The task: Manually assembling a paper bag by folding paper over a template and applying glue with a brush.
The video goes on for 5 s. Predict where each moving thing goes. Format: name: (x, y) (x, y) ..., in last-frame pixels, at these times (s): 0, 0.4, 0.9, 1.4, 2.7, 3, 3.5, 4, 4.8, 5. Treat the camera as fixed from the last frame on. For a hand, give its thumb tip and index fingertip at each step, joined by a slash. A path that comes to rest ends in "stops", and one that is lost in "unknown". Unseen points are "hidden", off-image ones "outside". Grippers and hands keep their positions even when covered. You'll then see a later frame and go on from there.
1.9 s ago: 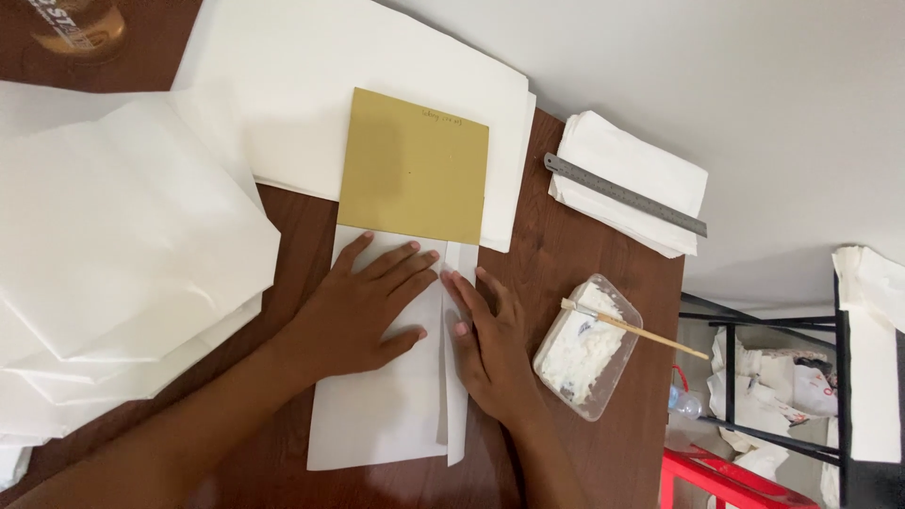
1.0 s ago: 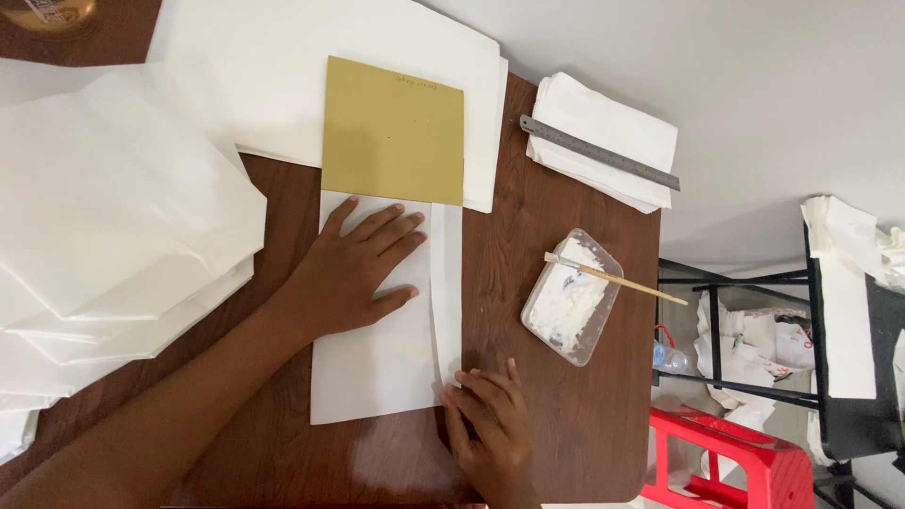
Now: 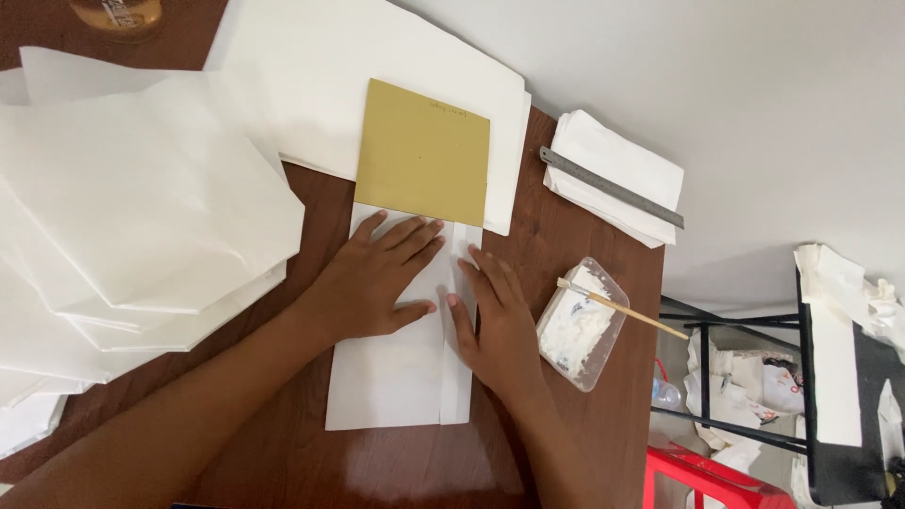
left hand: (433, 306)/(439, 247) (432, 308)/(440, 246) (435, 303)/(441, 241) (434, 302)/(440, 243) (433, 308)/(441, 250) (434, 310)/(441, 248) (439, 343)/(445, 247) (428, 376)/(447, 249) (447, 335)/(445, 240) (442, 309)/(444, 243)
right hand: (455, 292)/(460, 265) (444, 292)/(450, 243) (437, 382)/(452, 314) (431, 497)/(434, 409) (456, 284)/(465, 287) (467, 283)/(470, 290) (516, 281)/(511, 291) (508, 294)/(512, 299) (480, 345)/(484, 324) (483, 307)/(493, 281)

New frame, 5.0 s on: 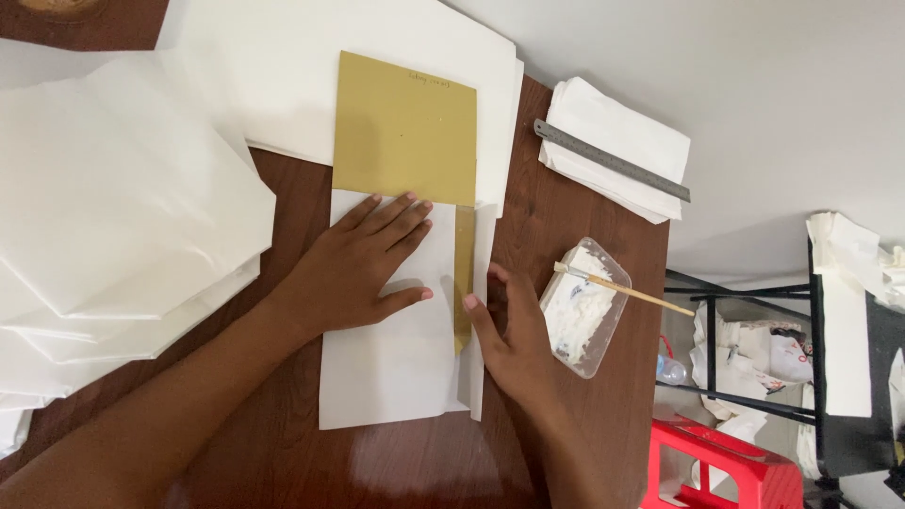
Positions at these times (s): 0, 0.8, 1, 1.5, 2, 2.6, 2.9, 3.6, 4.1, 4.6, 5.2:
left hand: (430, 297)/(430, 227) (425, 292)/(430, 224) (424, 290)/(430, 224) (425, 293)/(431, 228) (424, 293)/(430, 226) (424, 296)/(431, 228) (429, 337)/(432, 229) (417, 358)/(428, 224) stops
right hand: (472, 295)/(483, 266) (455, 262)/(454, 266) (454, 262)/(452, 265) (455, 260)/(453, 265) (448, 261)/(444, 265) (443, 254)/(442, 260) (446, 284)/(451, 257) (440, 403)/(452, 399) (430, 410)/(428, 413) (476, 363)/(480, 321) (429, 291)/(443, 228)

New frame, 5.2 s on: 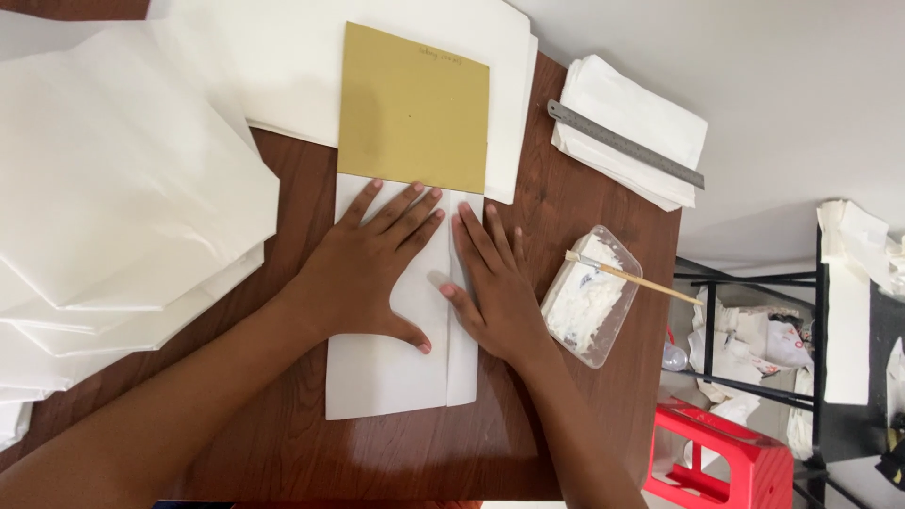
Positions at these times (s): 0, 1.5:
left hand: (429, 352)/(441, 210) (426, 260)/(449, 213)
right hand: (441, 282)/(455, 217) (423, 319)/(446, 240)

